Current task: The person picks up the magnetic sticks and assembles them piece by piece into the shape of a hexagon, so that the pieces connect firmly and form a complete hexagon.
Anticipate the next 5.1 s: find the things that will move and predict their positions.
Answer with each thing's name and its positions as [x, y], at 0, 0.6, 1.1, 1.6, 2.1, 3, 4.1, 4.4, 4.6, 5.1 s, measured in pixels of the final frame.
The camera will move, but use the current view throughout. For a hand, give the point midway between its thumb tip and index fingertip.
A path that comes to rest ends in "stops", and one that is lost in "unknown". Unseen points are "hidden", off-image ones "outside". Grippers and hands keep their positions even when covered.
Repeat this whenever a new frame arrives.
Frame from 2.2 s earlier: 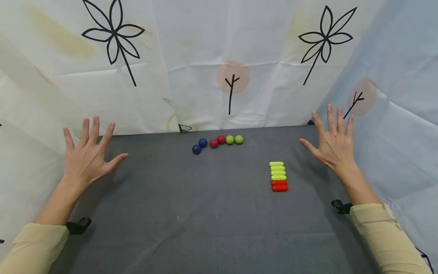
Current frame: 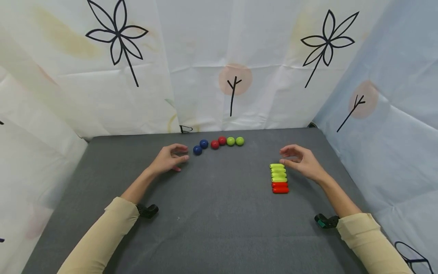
blue magnetic ball: [198, 151] [198, 150] [198, 151] [198, 162] [197, 177] [195, 190] stops
neon yellow magnetic stick: [277, 166] [277, 166] [277, 166] [277, 166] [277, 166] [277, 166] [262, 162] [243, 168] [232, 173] [210, 187]
left hand: [186, 154] [194, 149] [196, 151] [197, 163] [197, 177] [195, 191] stops
right hand: [281, 157] [281, 159] [283, 160] [283, 160] [282, 162] [280, 164] [267, 161] [248, 167] [236, 171] [214, 185]

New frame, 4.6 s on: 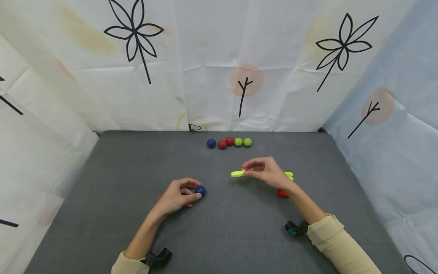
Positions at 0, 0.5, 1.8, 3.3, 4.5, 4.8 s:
blue magnetic ball: [211, 143] [211, 143] [211, 143] [212, 148] [219, 163] [221, 175]
neon yellow magnetic stick: [238, 174] [216, 186] [207, 187] stops
left hand: [200, 192] [200, 192] [209, 189] stops
right hand: [243, 172] [220, 184] [212, 185] [207, 147] [217, 164] [219, 177]

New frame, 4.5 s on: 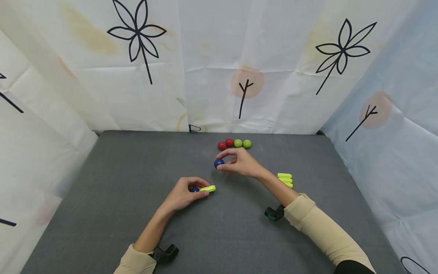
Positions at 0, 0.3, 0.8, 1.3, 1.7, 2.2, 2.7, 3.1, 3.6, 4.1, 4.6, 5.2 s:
blue magnetic ball: [219, 164] [221, 176] [220, 187] [216, 188] stops
neon yellow magnetic stick: [285, 176] [285, 176] [285, 176] [285, 176] [285, 176] [285, 176] [285, 176] [285, 176] [284, 173] [271, 169] [242, 179] [226, 185]
right hand: [217, 165] [219, 177] [218, 188] [216, 190] [217, 189] [238, 180] [271, 171] [286, 174] [286, 173] [275, 169] [246, 179] [229, 185]

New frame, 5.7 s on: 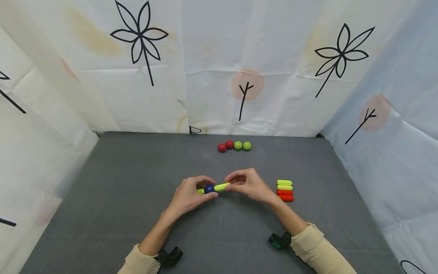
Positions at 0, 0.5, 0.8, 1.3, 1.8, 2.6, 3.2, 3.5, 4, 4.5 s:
red magnetic ball: [222, 148] [222, 148] [222, 148] [222, 147] [220, 152] [223, 155] [231, 181] [228, 185] [226, 187] [224, 188]
neon yellow magnetic stick: [201, 191] hidden hidden hidden hidden hidden hidden hidden hidden [180, 194]
neon yellow magnetic stick: [222, 186] [217, 186] [218, 187] [218, 189] [218, 188] [217, 187] [216, 187] [214, 188] stops
right hand: [225, 186] [221, 185] [223, 172] [221, 147] [219, 151] [223, 156] [231, 182] [228, 188] stops

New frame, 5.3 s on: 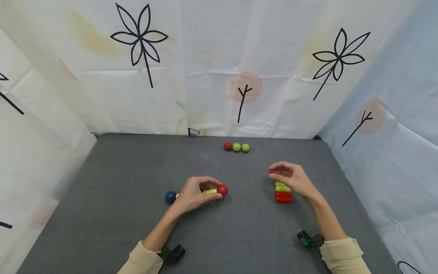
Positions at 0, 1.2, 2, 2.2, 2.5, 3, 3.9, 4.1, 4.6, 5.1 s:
red magnetic ball: [222, 190] [222, 190] [223, 190] [223, 190] [221, 189] [218, 189] [213, 188] stops
neon yellow magnetic stick: [282, 184] [283, 182] [250, 184] [242, 187] [234, 189] [231, 187] [227, 188] stops
right hand: [270, 175] [286, 181] [253, 185] [244, 187] [236, 188] [234, 187] [233, 157] [229, 150] [226, 145] [225, 155]

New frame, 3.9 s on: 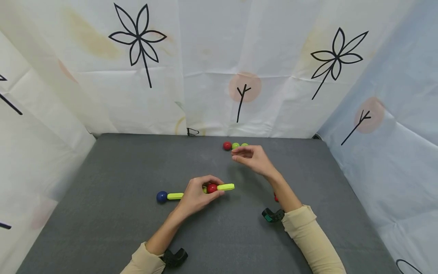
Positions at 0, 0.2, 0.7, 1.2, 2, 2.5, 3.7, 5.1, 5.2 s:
blue magnetic ball: [162, 197] [162, 197] [162, 197] [161, 197] [161, 196] [161, 197] [155, 196] [153, 189] [153, 189]
red magnetic ball: [227, 146] [227, 146] [227, 146] [226, 154] [236, 165] [239, 183] [232, 184] [227, 185] [227, 185]
neon yellow magnetic stick: [175, 196] [175, 196] [175, 196] [175, 196] [175, 196] [175, 196] [168, 195] [165, 193] [165, 193]
neon yellow magnetic stick: [205, 190] [205, 190] [205, 191] [204, 190] [204, 190] [204, 189] [188, 193] hidden hidden
neon yellow magnetic stick: [226, 187] [226, 187] [226, 187] [226, 187] [225, 186] [225, 185] [219, 186] [216, 188] [216, 188]
right hand: [232, 157] [228, 149] [225, 145] [224, 154] [235, 167] [239, 184] [235, 186] [279, 181] [282, 183]

